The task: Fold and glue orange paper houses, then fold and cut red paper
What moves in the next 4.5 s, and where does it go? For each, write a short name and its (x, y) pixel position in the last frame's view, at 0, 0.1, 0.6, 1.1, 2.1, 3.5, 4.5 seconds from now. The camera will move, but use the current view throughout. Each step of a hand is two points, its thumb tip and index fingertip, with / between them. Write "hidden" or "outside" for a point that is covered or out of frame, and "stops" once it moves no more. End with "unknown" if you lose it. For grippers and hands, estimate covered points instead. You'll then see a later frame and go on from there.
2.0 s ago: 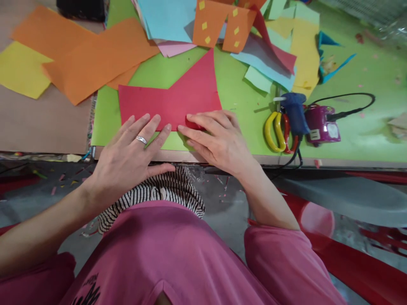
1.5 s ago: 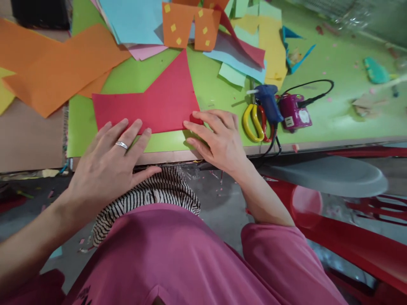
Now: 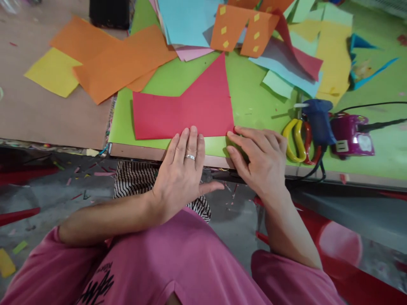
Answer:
red paper sheet: (200, 106) (199, 107) (197, 109) (195, 109) (197, 107) (284, 53) hidden
left hand: (225, 184)/(203, 134) (221, 184)/(197, 137) (207, 185)/(184, 137) (189, 184)/(160, 139) (207, 176)/(204, 136) (128, 22)/(131, 54) unknown
right hand: (228, 147)/(223, 135) (228, 147)/(221, 135) (229, 146)/(221, 134) (228, 145)/(222, 134) (211, 156)/(210, 133) unknown

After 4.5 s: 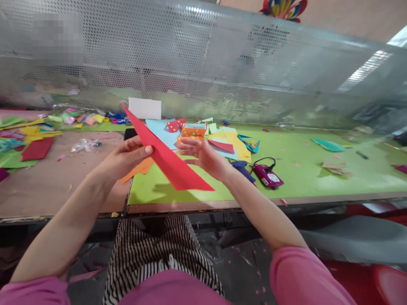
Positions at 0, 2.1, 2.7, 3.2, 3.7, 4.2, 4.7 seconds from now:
red paper sheet: (169, 161) (152, 179) (147, 180) (146, 181) (134, 185) (138, 186) (138, 187)
yellow and red scissors: (235, 183) (235, 183) (235, 183) (237, 183) (255, 185) (212, 230) (204, 231)
blue glue gun: (242, 168) (237, 168) (222, 152) (220, 157) stops
left hand: (156, 148)/(160, 148) (164, 198)/(163, 200) (160, 194)/(158, 196) (159, 198)/(158, 200) (153, 208)/(153, 205) (169, 200)/(175, 195) (153, 213)/(166, 210)
right hand: (200, 140)/(175, 148) (240, 174)/(240, 172) (221, 159)/(223, 156) (237, 183)/(242, 180) (253, 186)/(255, 188) (224, 249)/(206, 239) unknown

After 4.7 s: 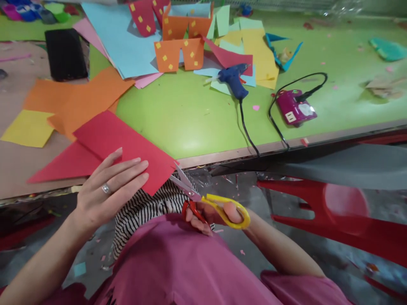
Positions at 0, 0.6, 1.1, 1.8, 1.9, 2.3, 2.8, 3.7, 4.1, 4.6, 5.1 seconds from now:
red paper sheet: (92, 151) (93, 144) (99, 126) (100, 117) (100, 118) (101, 118) (99, 118) (92, 129) (90, 129) (90, 130) (86, 142)
yellow and red scissors: (206, 198) (197, 192) (187, 189) (183, 187) (183, 188) (184, 185) (185, 183) (181, 179) (181, 177) (178, 170) (152, 139)
left hand: (134, 179)/(149, 177) (160, 171)/(138, 130) (154, 155)/(135, 117) (161, 159)/(136, 116) (162, 159)/(136, 117) (160, 161)/(137, 114) (160, 160)/(135, 115) (151, 153)/(140, 120) (151, 153)/(139, 120) (152, 149)/(136, 120) (148, 156)/(129, 126)

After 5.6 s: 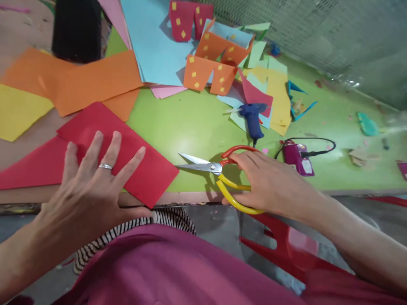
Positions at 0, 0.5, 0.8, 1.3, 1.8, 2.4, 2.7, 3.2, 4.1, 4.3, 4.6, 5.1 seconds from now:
red paper sheet: (76, 148) (83, 143) (82, 150) (69, 146) (70, 142) (71, 141) (95, 155) (93, 152) (94, 152) (97, 153) (101, 149) (94, 148)
yellow and red scissors: (224, 171) (227, 179) (212, 173) (193, 163) (194, 165) (193, 161) (207, 171) (199, 164) (210, 164) (217, 165) (219, 171) (198, 162)
left hand: (153, 209)/(141, 148) (135, 182)/(153, 152) (140, 186)/(159, 162) (142, 190)/(140, 142) (147, 192)/(146, 145) (149, 197)/(150, 146) (166, 219)/(165, 159) (165, 215)/(166, 159) (158, 196)/(163, 160) (149, 190)/(163, 176) (136, 169)/(147, 157) (144, 190)/(154, 160)
right hand: (225, 190)/(226, 163) (220, 200)/(226, 169) (210, 190)/(214, 162) (198, 175)/(200, 153) (197, 156)/(203, 156) (198, 155)/(204, 155) (210, 163)/(214, 163) (203, 158)/(209, 156) (216, 158)/(220, 157) (220, 159)/(224, 157) (225, 162)/(225, 163) (200, 151)/(207, 152)

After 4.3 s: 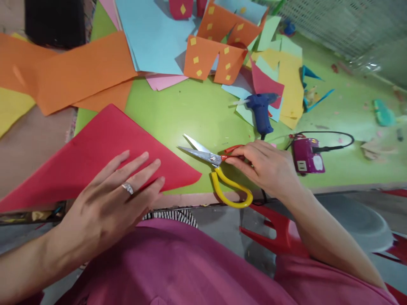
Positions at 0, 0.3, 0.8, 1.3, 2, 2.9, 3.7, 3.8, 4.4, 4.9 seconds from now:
red paper sheet: (86, 157) (89, 153) (78, 154) (80, 148) (82, 158) (85, 163) (91, 169) (96, 169) stops
yellow and red scissors: (220, 164) (227, 172) (203, 163) (194, 149) (182, 152) (172, 147) (160, 144) (162, 144) (155, 141) (165, 136)
left hand: (147, 194)/(162, 179) (131, 173)/(143, 160) (142, 196)/(151, 164) (146, 197)/(147, 150) (148, 203)/(149, 160) (152, 207)/(149, 159) (143, 197)/(129, 142) (145, 195)/(133, 145) stops
right hand: (225, 158)/(228, 154) (230, 161)/(229, 160) (202, 149)/(209, 149) (202, 142)/(209, 144) (194, 148)/(201, 146) (183, 140)/(192, 139) (178, 140)/(190, 140) (179, 142)/(190, 141) (173, 135)/(183, 136) (186, 131)/(194, 133)

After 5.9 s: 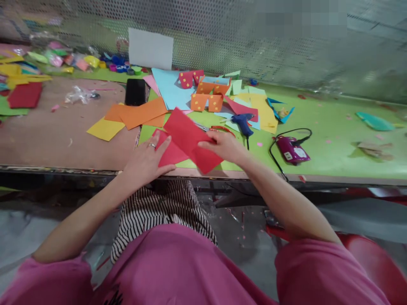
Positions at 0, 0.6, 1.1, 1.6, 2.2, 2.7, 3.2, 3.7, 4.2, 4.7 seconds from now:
red paper sheet: (169, 151) (171, 153) (166, 159) (167, 152) (167, 162) (179, 167) (177, 154) (182, 139) (179, 135) (180, 145)
red paper strip: (193, 140) (212, 118) (208, 115) stops
left hand: (172, 162)/(168, 137) (172, 175)/(163, 150) (160, 185)/(161, 161) (169, 182)/(162, 157) (152, 179)/(162, 171) (155, 171)/(159, 160) (152, 164)/(156, 164) (171, 146)/(154, 155) (159, 126)/(155, 116) (155, 152)/(160, 152)
right hand: (199, 142)/(210, 145) (213, 126)/(211, 117) (204, 143)/(202, 133) (181, 167)/(175, 154) (179, 179)/(171, 166) (193, 172)/(185, 174) (212, 142)/(203, 135) (195, 144)/(193, 132) (202, 127)/(205, 98) (205, 153)/(210, 136)

